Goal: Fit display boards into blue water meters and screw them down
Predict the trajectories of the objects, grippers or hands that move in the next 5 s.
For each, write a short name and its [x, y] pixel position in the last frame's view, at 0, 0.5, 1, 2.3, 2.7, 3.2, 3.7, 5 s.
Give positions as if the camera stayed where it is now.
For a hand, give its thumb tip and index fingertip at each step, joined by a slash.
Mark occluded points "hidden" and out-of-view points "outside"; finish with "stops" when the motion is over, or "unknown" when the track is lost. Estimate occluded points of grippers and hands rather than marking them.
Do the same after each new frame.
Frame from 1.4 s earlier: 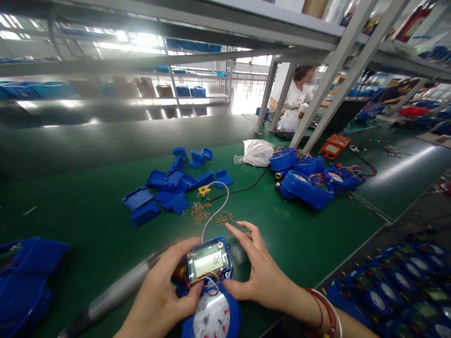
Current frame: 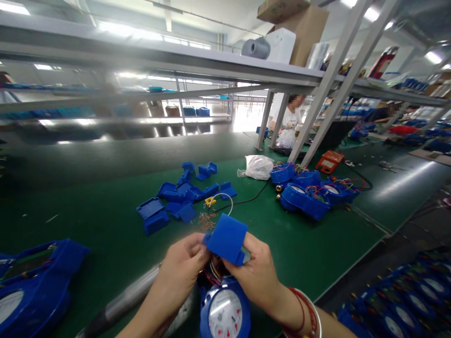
LCD display board in blue holder: [227, 240] [219, 230] [221, 227] [223, 229] [222, 230] [223, 231] [227, 233] [226, 236]
left hand: [218, 244]/[217, 249] [210, 244]/[205, 260] [209, 248]/[203, 266] [214, 258]/[208, 280] [214, 261]/[209, 283] [211, 259]/[208, 282] [211, 262]/[208, 280] [216, 265]/[211, 284]
right hand: [218, 259]/[218, 246] [213, 243]/[211, 242] [215, 239]/[212, 236] [219, 234]/[216, 232] [218, 239]/[214, 236] [220, 239]/[215, 236] [222, 242]/[217, 238] [224, 242]/[218, 239]

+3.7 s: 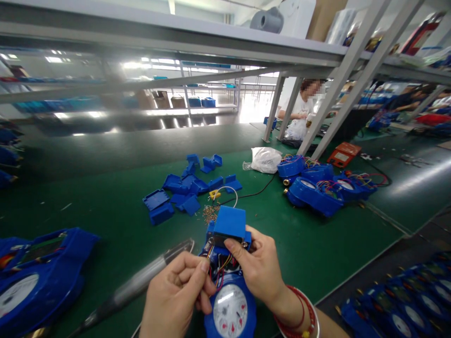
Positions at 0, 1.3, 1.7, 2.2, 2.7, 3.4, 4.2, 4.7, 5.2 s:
LCD display board in blue holder: [230, 230] [229, 233] [227, 239] [214, 236] [215, 244] [214, 240] [220, 253] [221, 252] [224, 251]
left hand: [213, 259]/[209, 277] [218, 262]/[213, 281] [212, 264]/[210, 271] [207, 256]/[207, 223] [199, 254]/[204, 245] [200, 263]/[206, 226] [207, 283]/[204, 229] [201, 265]/[213, 266] [209, 296]/[213, 282]
right hand: [224, 240]/[219, 235] [226, 241]/[221, 236] [227, 239]/[221, 235] [230, 235]/[215, 230] [211, 265]/[207, 211] [206, 277]/[207, 207] [217, 254]/[219, 225] [216, 249]/[219, 228] [226, 246]/[223, 228]

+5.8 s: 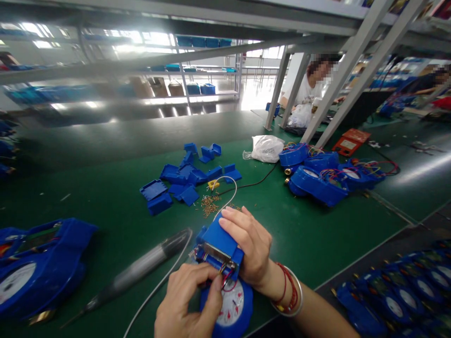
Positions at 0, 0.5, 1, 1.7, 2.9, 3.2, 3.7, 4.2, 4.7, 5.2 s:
left hand: [214, 280]/[214, 282] [221, 280]/[216, 287] [215, 279]/[216, 280] [216, 286]/[220, 275] [215, 278]/[214, 290] [219, 270]/[218, 279] [216, 281]/[217, 280] [209, 281]/[213, 286] [211, 281]/[212, 283] [218, 273]/[215, 285]

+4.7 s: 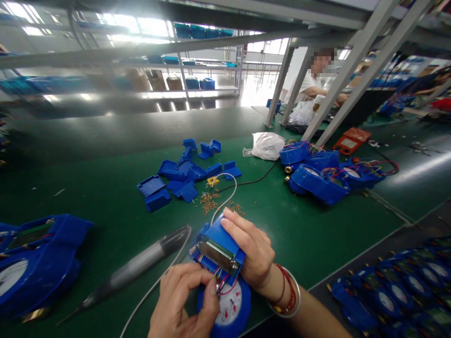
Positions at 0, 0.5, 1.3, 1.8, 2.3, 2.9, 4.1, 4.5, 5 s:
LCD display board in blue holder: [218, 249] [220, 246] [219, 250] [219, 249] [218, 249] [216, 251] [215, 249] [217, 247] [212, 240]
left hand: [211, 280]/[212, 282] [218, 271]/[215, 284] [213, 287]/[213, 279] [209, 279]/[210, 286] [216, 274]/[211, 284] [213, 284]/[213, 281] [202, 264]/[193, 222] [214, 256]/[216, 221] [212, 252]/[216, 219]
right hand: [235, 241]/[222, 223] [234, 238]/[224, 220] [235, 241]/[224, 223] [237, 242]/[224, 224] [235, 242]/[222, 223] [234, 242]/[223, 224] [223, 232]/[216, 220] [223, 230]/[215, 219] [221, 278]/[216, 209]

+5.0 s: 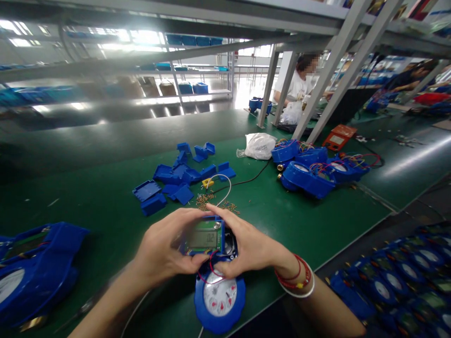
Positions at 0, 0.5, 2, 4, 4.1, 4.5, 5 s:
blue water meter with white dial: [219, 283] [221, 282] [220, 283] [235, 280] [232, 274] [226, 269] [226, 273]
LCD display board in blue holder: [204, 236] [203, 235] [203, 251] hidden [206, 244] [214, 239] [213, 238]
right hand: [214, 271]/[207, 207] [209, 262]/[207, 207] [206, 263]/[205, 223] [213, 277]/[199, 250] [213, 274]/[206, 250] [223, 281]/[218, 254] [234, 259]/[228, 253]

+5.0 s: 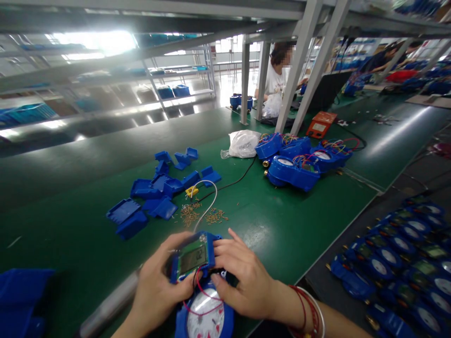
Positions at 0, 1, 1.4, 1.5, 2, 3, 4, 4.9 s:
right hand: [215, 281]/[207, 274] [186, 301]/[204, 295] [211, 280]/[219, 282] [215, 273]/[220, 275] [215, 257]/[222, 260] [217, 248]/[209, 253] [207, 259]/[209, 262] [208, 268]/[212, 272]

